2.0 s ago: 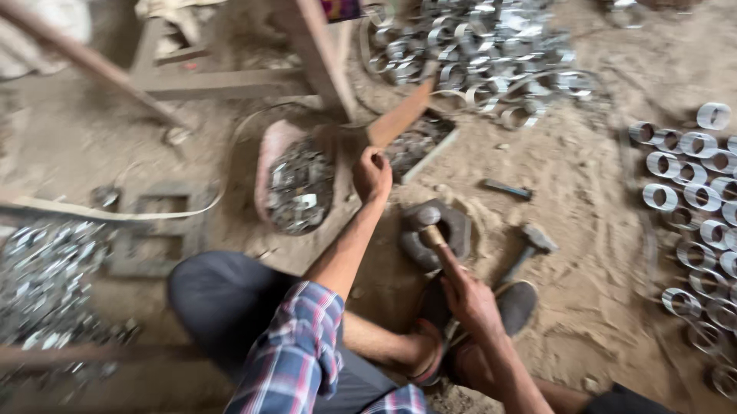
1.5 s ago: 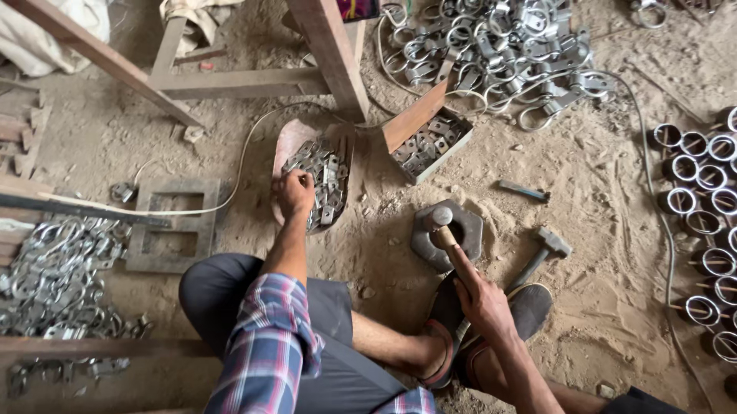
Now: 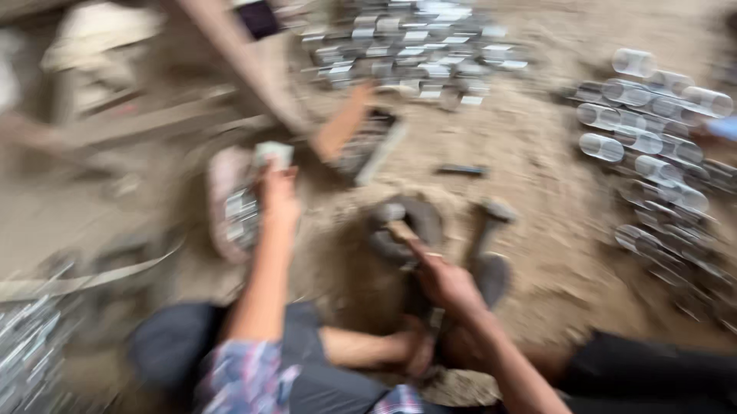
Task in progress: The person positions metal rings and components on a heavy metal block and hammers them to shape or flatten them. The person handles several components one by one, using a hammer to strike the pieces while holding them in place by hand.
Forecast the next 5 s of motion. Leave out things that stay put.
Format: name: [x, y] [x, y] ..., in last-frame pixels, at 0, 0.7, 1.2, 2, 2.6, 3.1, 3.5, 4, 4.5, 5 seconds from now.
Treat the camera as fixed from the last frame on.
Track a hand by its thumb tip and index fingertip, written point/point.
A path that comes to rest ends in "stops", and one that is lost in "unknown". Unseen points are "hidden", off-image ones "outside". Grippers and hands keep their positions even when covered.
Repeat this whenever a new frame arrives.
wooden-handled hammer: [410, 241] [413, 236] [413, 237] [413, 236] [413, 237] [411, 236] [409, 237] [410, 235] [426, 222] [432, 224]
flat square metal plate: [274, 155] [344, 144] [322, 150] [315, 146] [271, 150] stops
small metal bracket with a hole: hidden hidden hidden hidden hidden hidden [280, 191] [296, 186] [357, 197] [377, 204]
left hand: [272, 159]/[275, 159] [335, 146]/[337, 140] [310, 149]/[324, 145] [323, 151]/[332, 158] [256, 164]/[230, 172] [291, 202]/[283, 185] [285, 199]/[284, 189] [304, 180]/[298, 176] [367, 201]/[359, 185] [381, 205]/[377, 191]
right hand: [420, 273]/[414, 239] [422, 269]/[417, 233] [422, 269]/[417, 233] [421, 270]/[419, 233] [422, 269]/[420, 233] [419, 270]/[416, 233] [418, 268]/[416, 233] [417, 265]/[416, 230] [436, 253]/[436, 219] [434, 256]/[441, 219]

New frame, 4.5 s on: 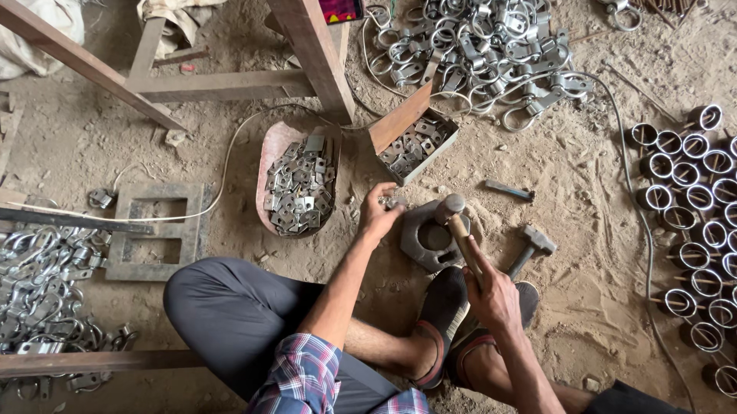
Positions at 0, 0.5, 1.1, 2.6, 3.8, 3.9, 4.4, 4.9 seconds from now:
small metal bracket with a hole: [391, 201] [411, 212] [417, 215] stops
left hand: [401, 207]/[395, 190] [413, 214]/[413, 199] [420, 217]/[418, 205] [428, 225]/[415, 205] stops

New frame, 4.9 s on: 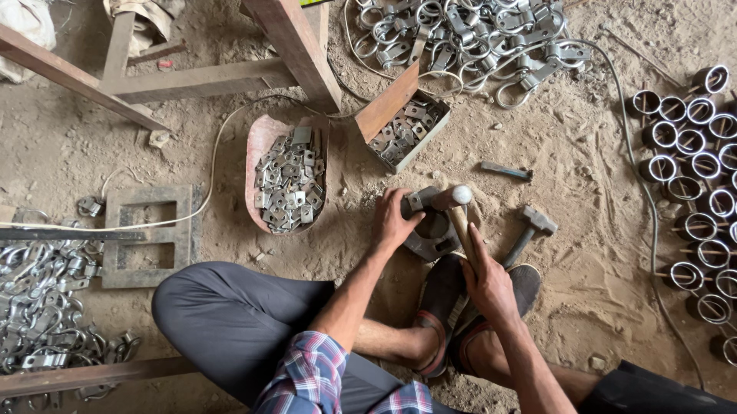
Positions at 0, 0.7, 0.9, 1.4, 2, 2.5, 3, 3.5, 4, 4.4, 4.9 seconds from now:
wooden-handled hammer: [462, 229] [461, 217] [444, 211] [426, 215] [430, 220] [428, 218] [439, 202] [428, 214] [434, 219] [446, 213] [428, 204]
left hand: [424, 215]/[409, 190] [407, 225]/[393, 215] [408, 225]/[396, 213] [409, 225]/[391, 207] [412, 210]/[402, 194] [412, 236]/[390, 215] [415, 243]/[399, 223] [418, 239]/[396, 216] [415, 216]/[403, 193] [413, 216]/[396, 188] [407, 232]/[396, 220]
right hand: [462, 262]/[475, 224] [461, 252]/[465, 215] [445, 244]/[447, 210] [432, 252]/[431, 216] [436, 256]/[435, 219] [434, 254]/[432, 217] [435, 239]/[445, 203] [435, 248]/[434, 213] [438, 254]/[438, 218] [451, 250]/[456, 214] [434, 242]/[435, 209]

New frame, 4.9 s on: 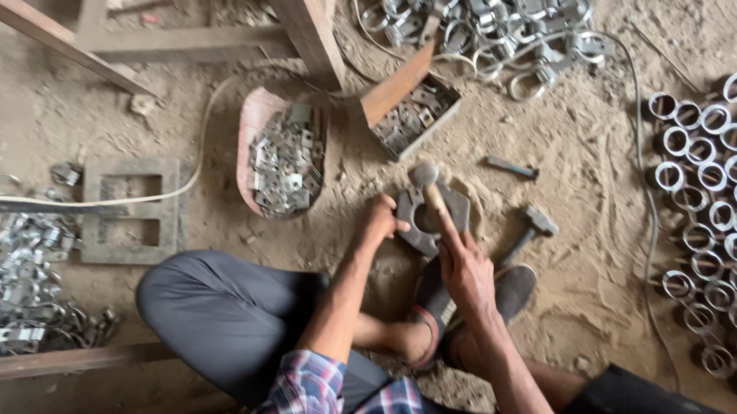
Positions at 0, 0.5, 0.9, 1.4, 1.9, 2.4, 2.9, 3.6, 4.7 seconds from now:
wooden-handled hammer: [439, 206] [431, 210] [431, 213] [434, 213] [437, 213] [463, 205] [434, 217] [459, 216] [459, 217]
left hand: [408, 227]/[396, 213] [409, 228]/[391, 205] [411, 234]/[393, 212] [416, 222]/[395, 200] [416, 202]/[407, 185] [399, 213]/[390, 193] [408, 201]/[406, 178] [419, 204]/[413, 182] [419, 205]/[409, 175]
right hand: [442, 247]/[447, 212] [436, 250]/[438, 212] [436, 252]/[439, 215] [439, 251]/[443, 214] [440, 250]/[443, 214] [457, 243]/[470, 209] [437, 254]/[440, 217] [460, 254]/[468, 217] [458, 255]/[467, 218]

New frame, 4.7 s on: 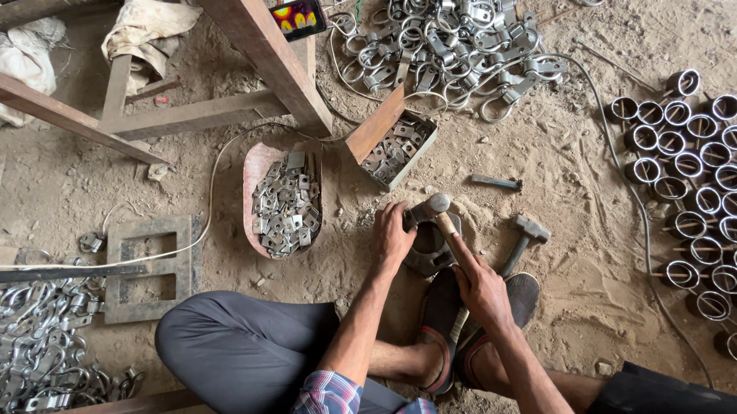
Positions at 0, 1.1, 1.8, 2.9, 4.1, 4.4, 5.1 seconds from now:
wooden-handled hammer: [450, 233] [450, 233] [449, 229] [422, 229] [424, 225] [426, 230] [443, 232]
left hand: [416, 229]/[403, 202] [417, 230]/[401, 200] [406, 247]/[388, 245] [409, 248]/[393, 235] [417, 255]/[394, 233] [409, 228]/[387, 198] [408, 221]/[400, 210]
right hand: [455, 270]/[458, 233] [454, 269]/[458, 231] [454, 268]/[459, 231] [431, 265]/[427, 228] [431, 263]/[429, 226] [434, 268]/[432, 230] [456, 268]/[452, 231]

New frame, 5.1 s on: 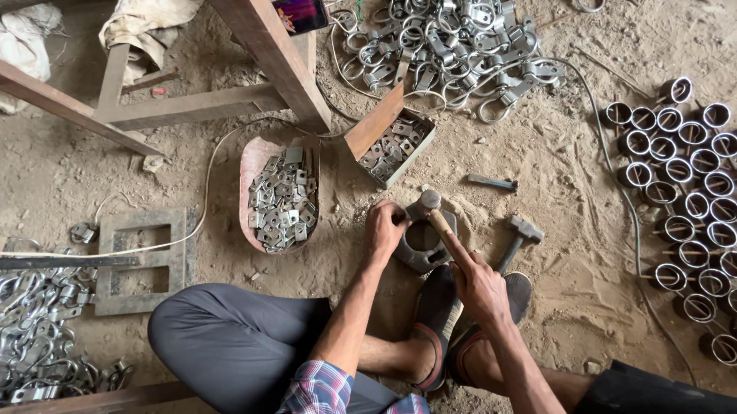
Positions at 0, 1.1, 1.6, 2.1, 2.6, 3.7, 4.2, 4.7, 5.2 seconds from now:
wooden-handled hammer: [444, 231] [449, 227] [449, 228] [439, 220] [425, 228] [432, 237] [434, 245] stops
small metal bracket with a hole: [402, 216] [405, 214] [403, 215] [413, 213] [399, 219] [385, 214] [364, 197] hidden hidden
left hand: [408, 220]/[400, 208] [417, 220]/[401, 209] [416, 225]/[399, 202] [406, 241]/[388, 222] [411, 228]/[397, 205] [392, 207]/[390, 205] [358, 195]/[359, 195] [387, 156]/[390, 148] [404, 188]/[389, 162]
right hand: [456, 268]/[453, 230] [456, 264]/[458, 226] [454, 265]/[456, 227] [445, 259]/[445, 223] [436, 262]/[431, 228] [439, 268]/[437, 234] [444, 280]/[440, 245] stops

